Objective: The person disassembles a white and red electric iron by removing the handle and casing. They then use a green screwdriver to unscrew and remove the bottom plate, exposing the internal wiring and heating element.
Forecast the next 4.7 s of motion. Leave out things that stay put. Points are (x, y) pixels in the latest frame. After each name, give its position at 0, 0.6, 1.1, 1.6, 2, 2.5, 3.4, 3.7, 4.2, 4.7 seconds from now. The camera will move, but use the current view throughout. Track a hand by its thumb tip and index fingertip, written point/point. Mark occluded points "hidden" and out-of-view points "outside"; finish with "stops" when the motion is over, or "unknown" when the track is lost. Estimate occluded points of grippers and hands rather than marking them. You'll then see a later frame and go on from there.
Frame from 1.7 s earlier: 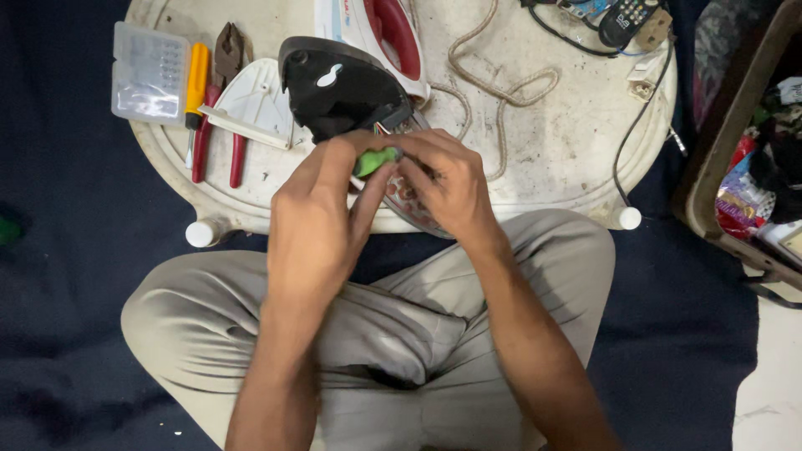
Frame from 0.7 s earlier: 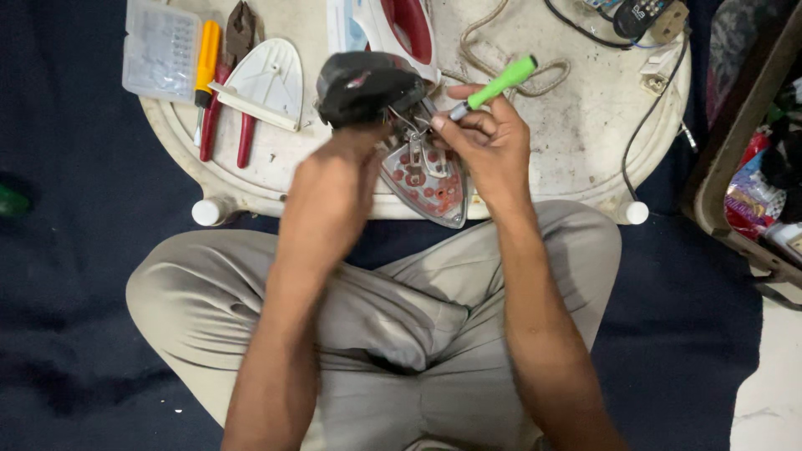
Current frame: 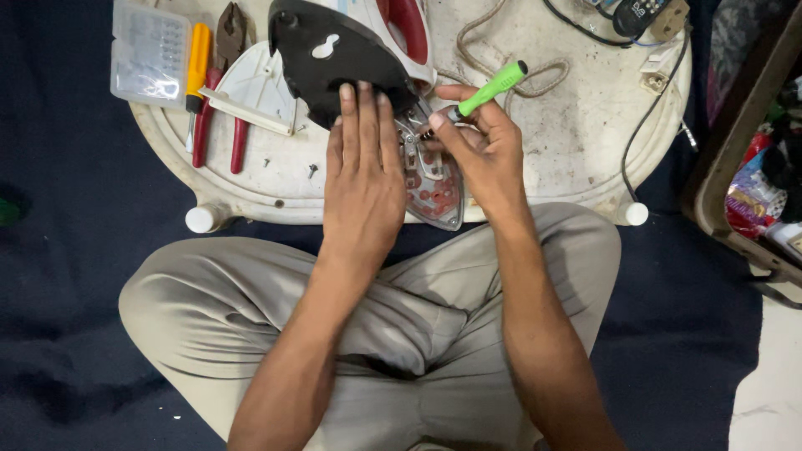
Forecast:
green screwdriver: (480, 96) (484, 93) (445, 94) (462, 105) (447, 108) (461, 112) (457, 90) (457, 94) (452, 100) (449, 101)
left hand: (393, 157)/(379, 98) (376, 172)/(394, 158) (401, 137)/(409, 118) (449, 162)/(429, 105) (396, 123)/(417, 100) (418, 135)/(412, 89) (368, 149)/(368, 136) (383, 151)/(393, 140) (389, 153)/(397, 138) (392, 153)/(396, 138)
right hand: (437, 121)/(443, 91) (443, 109)/(449, 83) (434, 131)/(423, 116) (434, 126)/(425, 123) (422, 135)/(419, 122) (433, 117)/(431, 119) (444, 112)/(439, 83) (441, 113)/(438, 87) (435, 118)/(433, 94) (433, 118)/(429, 96)

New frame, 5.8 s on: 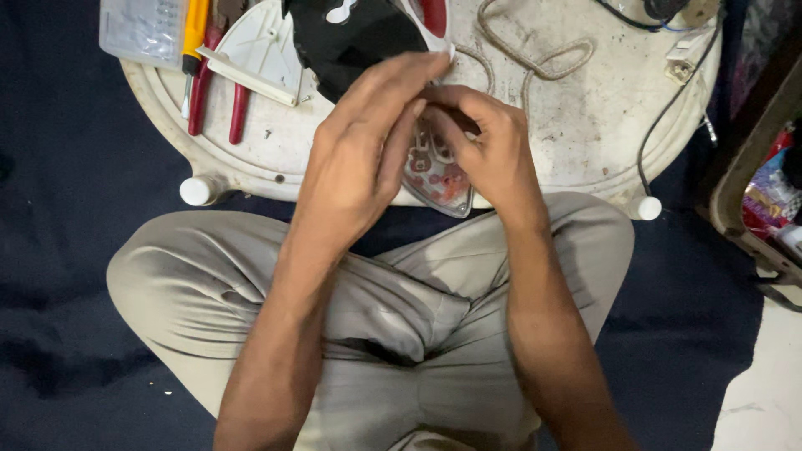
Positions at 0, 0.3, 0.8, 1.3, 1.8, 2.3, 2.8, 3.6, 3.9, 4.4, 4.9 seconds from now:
green screwdriver: (431, 100) (418, 105) (426, 117) (433, 128) (433, 118) (421, 109) hidden hidden (437, 102) hidden hidden
opened electric iron with black inner cover: (378, 60) (384, 64) (388, 89) (386, 88) (386, 81) (390, 81) (384, 66) (378, 67) (379, 63) (380, 52) (374, 30)
left hand: (419, 108)/(435, 68) (436, 108)/(431, 73) (441, 141)/(444, 103) (442, 132)/(430, 103) (430, 130)/(438, 75) (434, 121)/(403, 97) (445, 116)/(440, 65) (434, 107)/(426, 77) (438, 118)/(437, 82) (443, 103)/(437, 70) (436, 99)/(433, 62)
right hand: (436, 113)/(432, 89) (458, 97)/(466, 59) (445, 77)/(452, 29) (444, 76)/(451, 33) (447, 82)/(455, 42) (448, 75)/(453, 33) (443, 78)/(459, 44) (421, 139)/(424, 95) (427, 122)/(430, 102) (420, 121)/(429, 92) (432, 116)/(437, 72)

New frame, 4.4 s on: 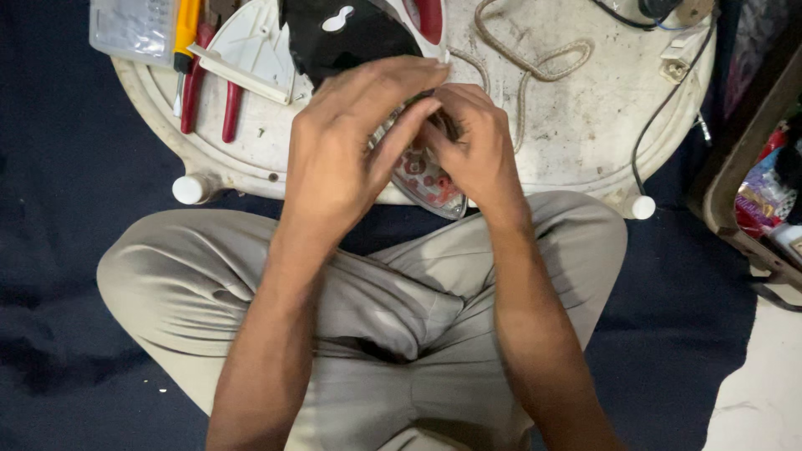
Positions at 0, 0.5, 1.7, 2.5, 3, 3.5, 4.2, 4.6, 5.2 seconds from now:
green screwdriver: hidden hidden (412, 85) (400, 86) (419, 87) (437, 90) (432, 68) (432, 77) (424, 78)
opened electric iron with black inner cover: (376, 50) (370, 28) (377, 20) (380, 29) (364, 34) (383, 34) (373, 21) (362, 22) (368, 29)
left hand: (438, 105)/(431, 72) (431, 101)/(427, 63) (435, 90)/(422, 57) (426, 86)/(415, 60) (441, 86)/(440, 44) (453, 93)/(464, 44) (449, 79)/(443, 39) (447, 94)/(450, 44) (443, 93)/(450, 61)
right hand: (417, 120)/(426, 91) (429, 115)/(434, 71) (425, 117)/(432, 71) (415, 116)/(425, 81) (419, 109)/(424, 65) (434, 109)/(442, 71) (432, 112)/(437, 71) (432, 116)/(436, 74) (430, 113)/(426, 83)

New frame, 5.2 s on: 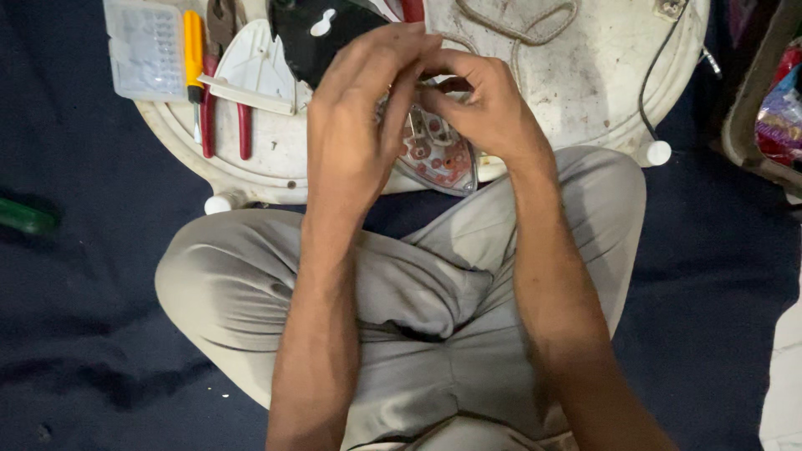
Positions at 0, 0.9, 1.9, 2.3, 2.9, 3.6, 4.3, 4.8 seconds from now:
green screwdriver: (407, 63) (396, 66) (391, 66) (400, 74) (414, 64) (414, 61) (427, 59) (415, 58)
opened electric iron with black inner cover: (351, 28) (427, 159) (424, 155) (427, 162) (391, 109) (363, 82) stops
left hand: (421, 71)/(422, 39) (418, 71)/(400, 37) (412, 68)/(403, 47) (421, 78)/(412, 50) (370, 62)/(372, 32) (427, 186)/(386, 125) (418, 187)/(386, 125) (412, 178)/(388, 125)
right hand: (422, 97)/(414, 69) (407, 90)/(411, 54) (408, 87)/(395, 61) (406, 93)/(396, 48) (407, 83)/(405, 60) (403, 81)/(398, 49) (411, 76)/(413, 24) (405, 66)/(407, 16)

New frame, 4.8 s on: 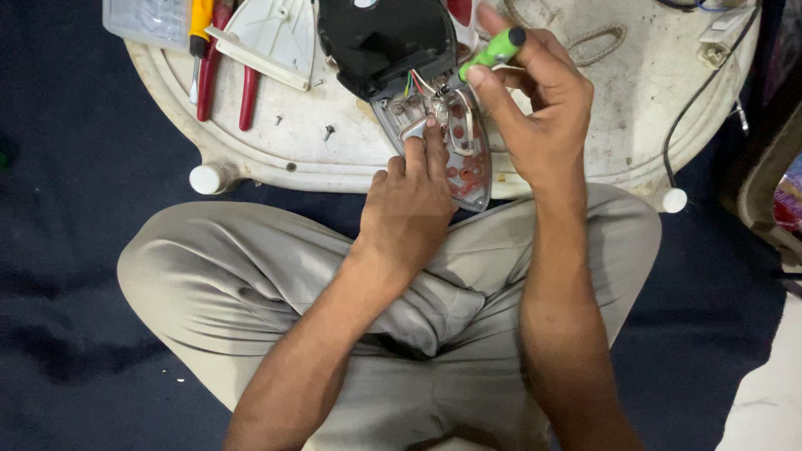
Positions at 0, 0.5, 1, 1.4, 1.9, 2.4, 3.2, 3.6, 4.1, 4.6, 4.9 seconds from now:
green screwdriver: (484, 60) (482, 58) (473, 55) (468, 57) (470, 45) (484, 49) (468, 59) (477, 49) (481, 45) (484, 55) (490, 46)
right hand: (470, 67)/(486, 13) (471, 67)/(483, 25) (471, 71)/(486, 16) (467, 80)/(477, 42) (461, 66)/(477, 16) (465, 65)/(475, 25) (455, 76)/(479, 40) (462, 69)/(481, 36) (466, 75)/(490, 13) (459, 64)/(477, 42) (471, 61)/(497, 22)

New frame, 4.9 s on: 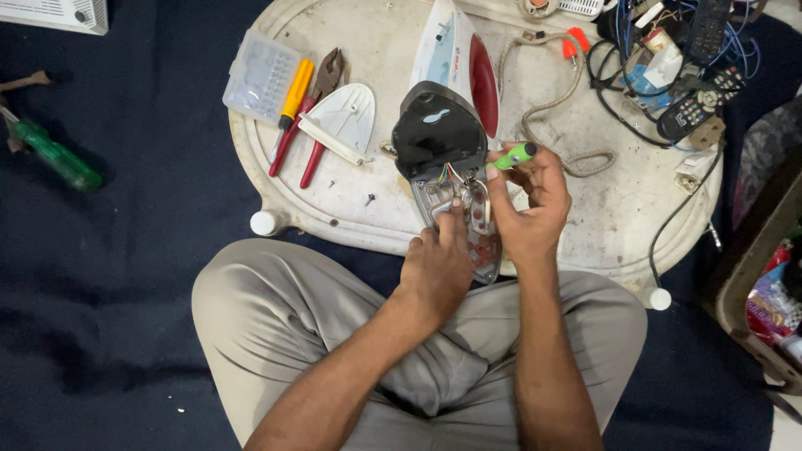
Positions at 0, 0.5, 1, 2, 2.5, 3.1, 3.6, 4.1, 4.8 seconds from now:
green screwdriver: (506, 162) (510, 157) (508, 158) (515, 165) (510, 164) (509, 163) (521, 159) (532, 160) (537, 160)
left hand: (456, 254)/(449, 204) (459, 255)/(451, 204) (458, 261)/(451, 205) (463, 279)/(451, 203) (464, 276)/(451, 203) (465, 279)/(453, 205) (466, 273)/(454, 200) (455, 211)/(447, 190) (473, 190)/(468, 183)
right hand: (492, 169)/(512, 148) (492, 166)/(505, 146) (495, 167)/(518, 147) (503, 173)/(517, 149) (493, 174)/(506, 150) (495, 172)/(506, 147) (508, 168)/(525, 141) (520, 166)/(536, 141) (525, 165)/(542, 139)

